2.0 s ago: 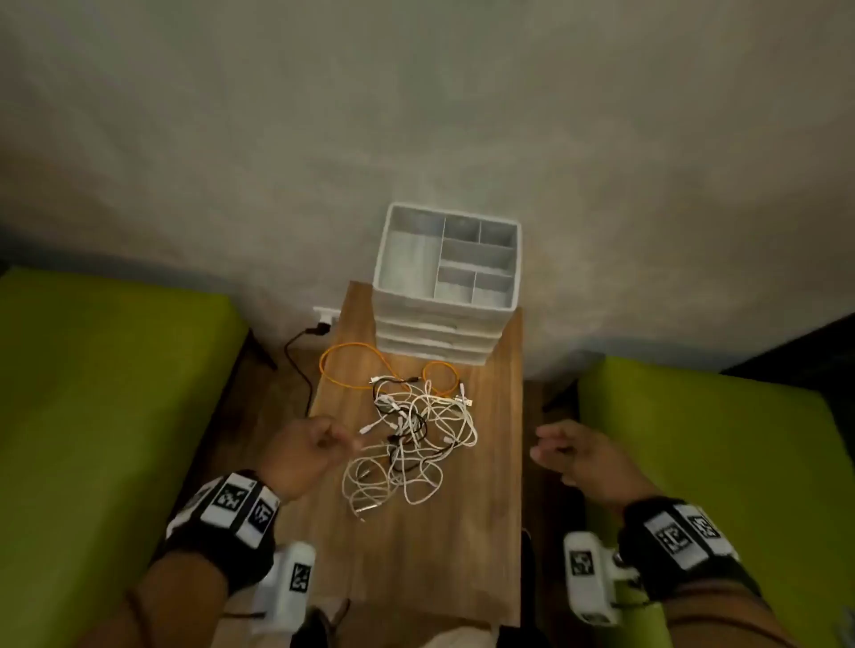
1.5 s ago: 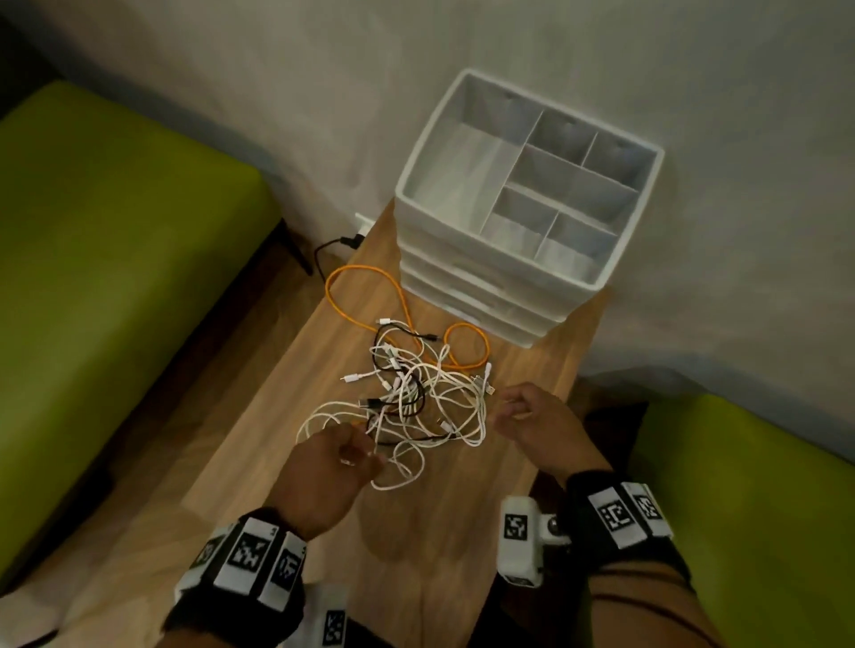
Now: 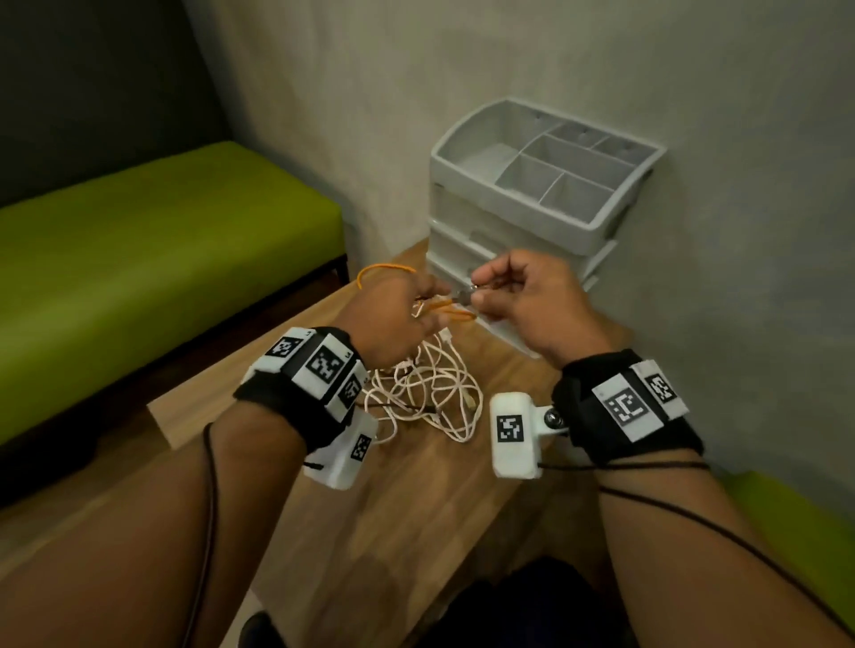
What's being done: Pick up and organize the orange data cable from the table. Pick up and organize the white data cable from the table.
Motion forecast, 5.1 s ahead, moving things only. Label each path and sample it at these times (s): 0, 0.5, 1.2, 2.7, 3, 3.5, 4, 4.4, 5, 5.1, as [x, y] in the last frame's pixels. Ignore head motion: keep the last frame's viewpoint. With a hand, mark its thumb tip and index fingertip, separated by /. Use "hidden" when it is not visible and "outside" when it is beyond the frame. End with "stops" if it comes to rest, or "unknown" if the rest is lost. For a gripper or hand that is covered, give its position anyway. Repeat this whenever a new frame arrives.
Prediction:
orange data cable: [401, 270] [398, 279] [394, 300] [388, 309] [404, 334] [278, 448] [318, 490] [338, 410] [319, 393] [284, 464]
thick white data cable: hidden hidden hidden hidden hidden hidden hidden hidden [393, 319] [405, 305]
tangled white data cable: [427, 385] [384, 372] [336, 396] [336, 396] [336, 396] [336, 396] [336, 396] [350, 395] [338, 387] [336, 378]
left hand: [449, 316]/[450, 295] [360, 220]/[370, 228] [361, 267]/[326, 259] [346, 233]/[327, 246] [399, 262]/[370, 283] [175, 70]/[207, 126] [300, 210]/[304, 256] [323, 304]/[327, 328] [340, 265]/[352, 302] [360, 258]/[354, 297]
right hand: [474, 300]/[475, 283] [384, 319]/[387, 336] [421, 266]/[428, 267] [430, 282]/[423, 287] [390, 269]/[392, 269] [406, 291]/[400, 284] [387, 366]/[365, 356] [388, 360]/[397, 358] [398, 291]/[405, 281] [403, 268]/[409, 257]

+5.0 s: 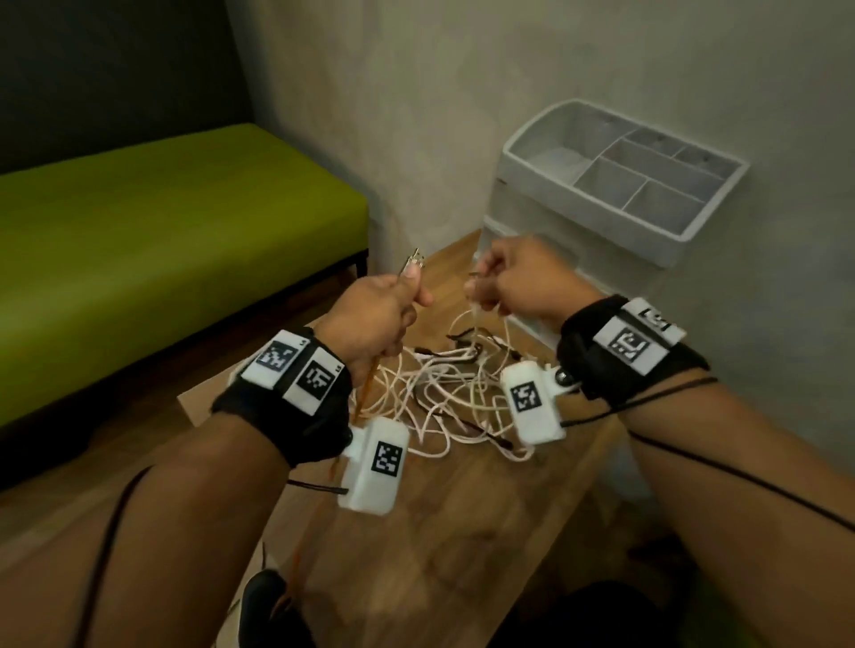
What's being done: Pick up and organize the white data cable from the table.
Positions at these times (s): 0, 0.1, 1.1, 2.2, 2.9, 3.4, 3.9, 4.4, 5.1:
orange data cable: [363, 394] [329, 470] [340, 434] [285, 494] [446, 291] [269, 541] [436, 285] [259, 531] [415, 254]
thick white data cable: [461, 321] [485, 306] [437, 279] [450, 232] [471, 296] [446, 283] [462, 297] [417, 295] [440, 293]
tangled white data cable: [448, 394] [468, 386] [486, 397] [487, 375] [506, 387] [487, 372] [486, 384] [480, 366] [467, 373]
left hand: [419, 259]/[430, 300] [444, 253]/[436, 294] [402, 102]/[413, 152] [425, 156]/[426, 204] [498, 324]/[478, 283] [416, 247]/[421, 255] [465, 305]/[456, 305] [393, 251]/[382, 252] [441, 266]/[424, 286]
right hand: [468, 291]/[480, 282] [484, 268]/[497, 256] [459, 310]/[462, 323] [475, 326]/[476, 331] [470, 303]/[468, 291] [470, 321]/[477, 327] [454, 318]/[448, 302] [469, 336]/[473, 337] [452, 346]/[453, 342]

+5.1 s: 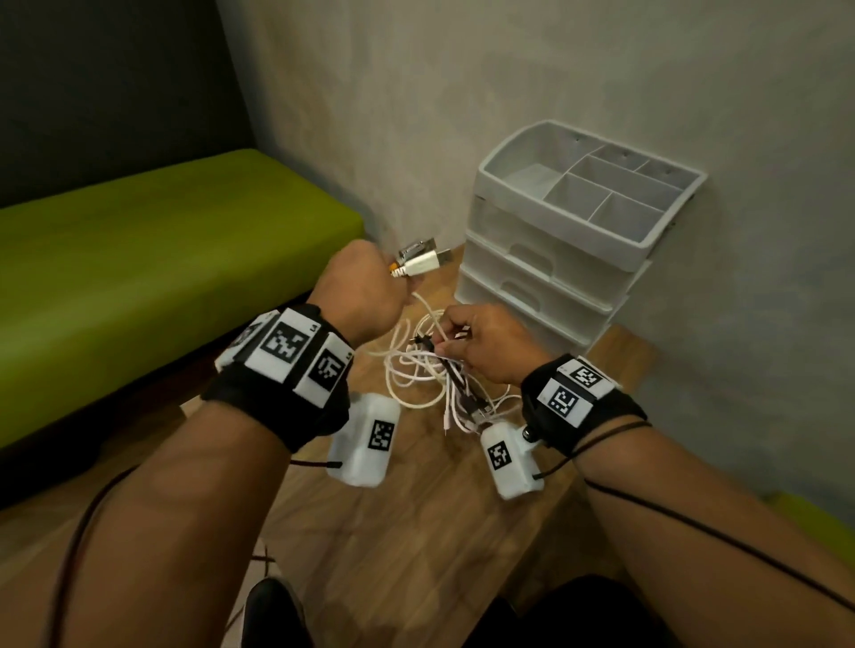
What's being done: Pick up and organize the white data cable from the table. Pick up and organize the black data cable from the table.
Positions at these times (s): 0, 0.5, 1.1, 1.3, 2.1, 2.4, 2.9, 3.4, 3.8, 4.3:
orange data cable: [395, 267] [241, 465] [401, 269] [258, 457] [271, 370] [262, 359] [229, 496] [284, 377] [356, 524] [339, 432]
thick white data cable: [421, 302] [382, 279] [447, 296] [381, 334] [344, 394] [342, 373] [327, 360] [341, 515] [396, 583] [377, 530]
black data cable: hidden [418, 339] [418, 339] [418, 339] [418, 339] [418, 339] [418, 339] [418, 339] [418, 339] [432, 326]
tangled white data cable: [434, 371] [445, 383] [450, 378] [453, 385] [422, 380] [422, 380] [422, 380] [422, 380] [422, 380] [432, 380]
left hand: [420, 277]/[405, 296] [360, 248]/[348, 272] [418, 291]/[423, 298] [384, 237]/[385, 261] [382, 233]/[381, 315] [371, 196]/[377, 284] [300, 132]/[324, 233] [388, 254]/[382, 318] [478, 423]/[462, 500] [407, 321]/[402, 355]
right hand: [436, 351]/[435, 348] [463, 331]/[465, 342] [445, 329]/[455, 336] [456, 364]/[444, 360] [451, 426]/[465, 412] [440, 357]/[453, 360] [426, 353]/[412, 342] [446, 394]/[446, 401] [442, 423]/[457, 414] [467, 335]/[457, 339]

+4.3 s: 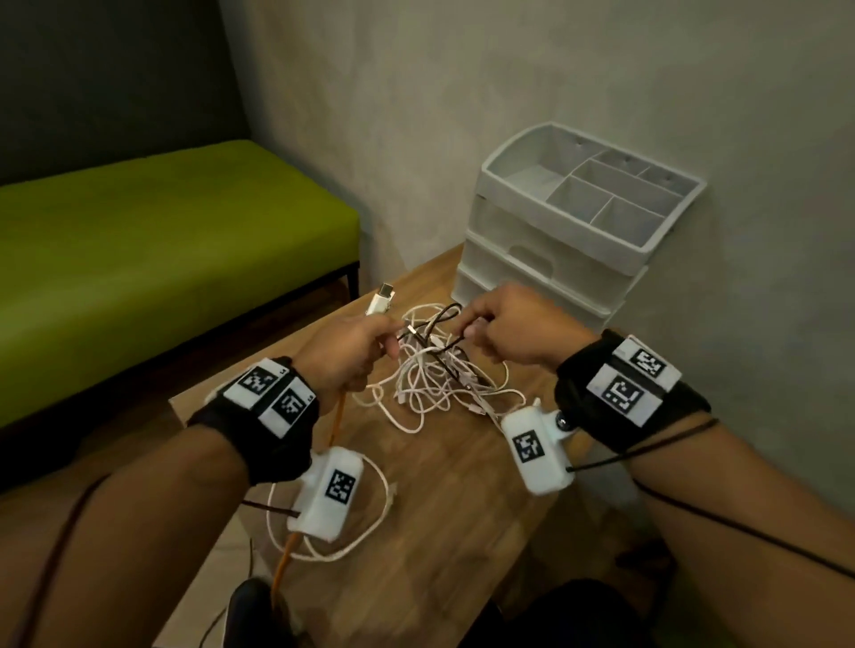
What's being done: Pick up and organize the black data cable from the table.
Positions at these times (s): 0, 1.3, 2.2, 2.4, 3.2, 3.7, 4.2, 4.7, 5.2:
orange data cable: [334, 428] [350, 407] [268, 387] [279, 394] [265, 523] [361, 445] [382, 433] [375, 430] [375, 421]
thick white data cable: [371, 528] [387, 501] [338, 482] [335, 485] [383, 465] [390, 456] [391, 454] [391, 453] [322, 534]
black data cable: [444, 318] [435, 339] [377, 383] [364, 422] [434, 464] [474, 451] [494, 420] [493, 433] [456, 381]
black data cable: [430, 387] [430, 387] [430, 387] [430, 387] [467, 346] [443, 339] [425, 352] [417, 351] [413, 353]
tangled white data cable: [438, 374] [446, 392] [452, 372] stops
left hand: [406, 317]/[400, 351] [372, 246]/[384, 283] [329, 229]/[314, 268] [375, 266]/[340, 317] [403, 314]/[418, 374] [416, 295]/[428, 330] [403, 299]/[429, 325] [407, 299]/[414, 329] [411, 293]/[397, 320]
right hand: [466, 333]/[455, 337] [428, 359]/[431, 377] [447, 428]/[429, 420] [440, 416]/[429, 405] [473, 307]/[473, 310] [432, 324]/[448, 299] [412, 338]/[442, 312] [417, 364]/[423, 364] [424, 361]/[433, 357]

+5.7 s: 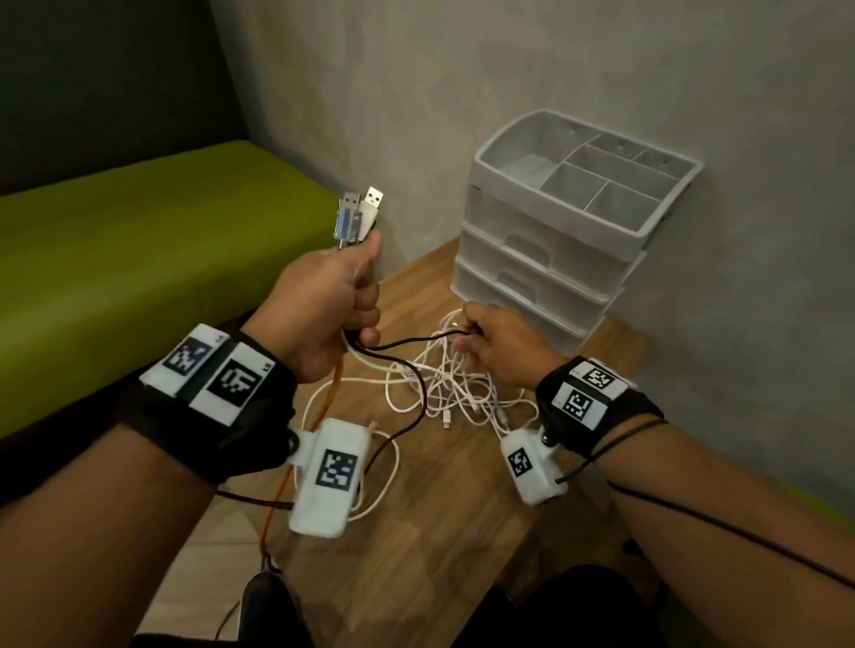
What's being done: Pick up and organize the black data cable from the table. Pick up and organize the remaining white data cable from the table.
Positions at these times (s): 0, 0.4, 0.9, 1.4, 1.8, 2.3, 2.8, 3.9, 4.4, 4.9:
orange data cable: [327, 401] [297, 379] [311, 426] [324, 438] [345, 416] [359, 429] [366, 410] [327, 414] [296, 418] [267, 495]
thick white data cable: [381, 488] [355, 506] [355, 508] [360, 454] [356, 437] [312, 505] [381, 429] [360, 416] [345, 459] [341, 394]
black data cable: [419, 408] [372, 419] [357, 476] [393, 452] [422, 431] [443, 427] [435, 431] [382, 423] [325, 433] [375, 391]
black data cable: [414, 339] [365, 353] [381, 489] [407, 455] [429, 418] [448, 426] [454, 404] [388, 409] [338, 426] [387, 384]
thin white data cable: hidden hidden hidden hidden [474, 311] [437, 325] [397, 318] [414, 341] [411, 446] [409, 323]
tangled white data cable: [454, 381] [454, 381] [454, 381] [454, 381] [451, 352] [449, 366] [443, 386] [443, 386] [455, 375] [457, 387]
left hand: [383, 231]/[358, 272] [374, 249]/[334, 291] [411, 344]/[368, 364] [427, 330]/[411, 364] [406, 281]/[432, 308] [420, 290]/[423, 306] [381, 267]/[391, 290] [408, 348]/[387, 331] [385, 359]/[356, 354] [395, 326]/[376, 313]
right hand: [455, 337]/[461, 343] [464, 374]/[453, 364] [517, 394]/[510, 395] [499, 355]/[501, 367] [476, 290]/[482, 285] [425, 291]/[466, 281] [408, 332]/[416, 330] [415, 344]/[420, 342] [422, 335]/[427, 336] [432, 328]/[434, 329]

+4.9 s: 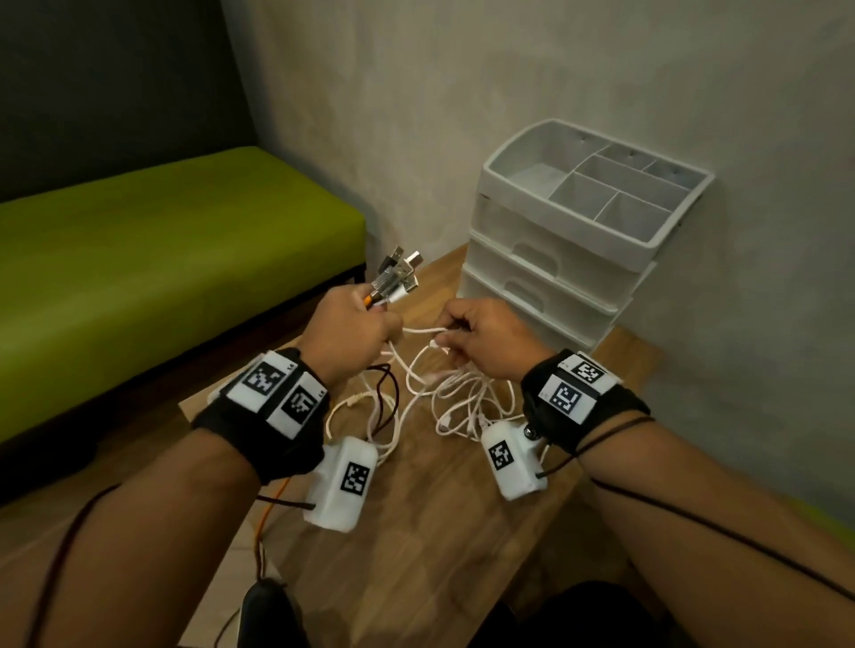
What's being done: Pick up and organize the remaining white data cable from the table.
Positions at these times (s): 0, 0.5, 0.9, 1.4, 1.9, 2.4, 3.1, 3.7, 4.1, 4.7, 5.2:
orange data cable: [271, 505] [270, 496] [285, 395] [304, 437] [302, 442] [315, 446] [351, 437] [371, 435] [359, 415] [335, 410] [325, 420]
thick white data cable: [347, 404] [354, 403] [350, 471] [363, 469] [351, 457] [359, 450] [370, 438] [364, 442] [372, 425] [346, 415] [342, 423]
black data cable: [382, 401] [391, 420] [334, 407] [334, 479] [351, 457] [363, 463] [413, 445] [440, 443] [430, 442] [398, 436] [387, 422]
black data cable: [394, 394] [402, 413] [348, 401] [348, 469] [360, 483] [373, 450] [421, 438] [451, 437] [451, 430] [416, 415] [397, 411]
thin white data cable: [417, 331] [412, 373] [394, 340] [412, 500] [381, 492] [385, 488] [413, 489] [448, 489] [449, 475] [408, 471] [405, 473]
tangled white data cable: [465, 398] [461, 397] [474, 396] [474, 396] [474, 396] [474, 396] [474, 378] [480, 378] [459, 404] [448, 405] [455, 382]
left hand: [403, 335]/[384, 322] [421, 336]/[413, 330] [371, 289]/[359, 301] [415, 342]/[370, 390] [409, 338]/[374, 375] [424, 345]/[400, 383] [439, 315]/[421, 356] [450, 318]/[457, 347] [398, 284]/[405, 315] [365, 269]/[376, 303] [360, 274]/[360, 307]
right hand: [439, 337]/[441, 338] [414, 325]/[415, 322] [469, 337]/[464, 327] [495, 373]/[482, 366] [540, 358]/[529, 354] [545, 436]/[557, 434] [496, 338]/[509, 332] [453, 318]/[463, 297] [436, 381]/[433, 376] [431, 367]/[434, 373] [465, 358]/[473, 367]

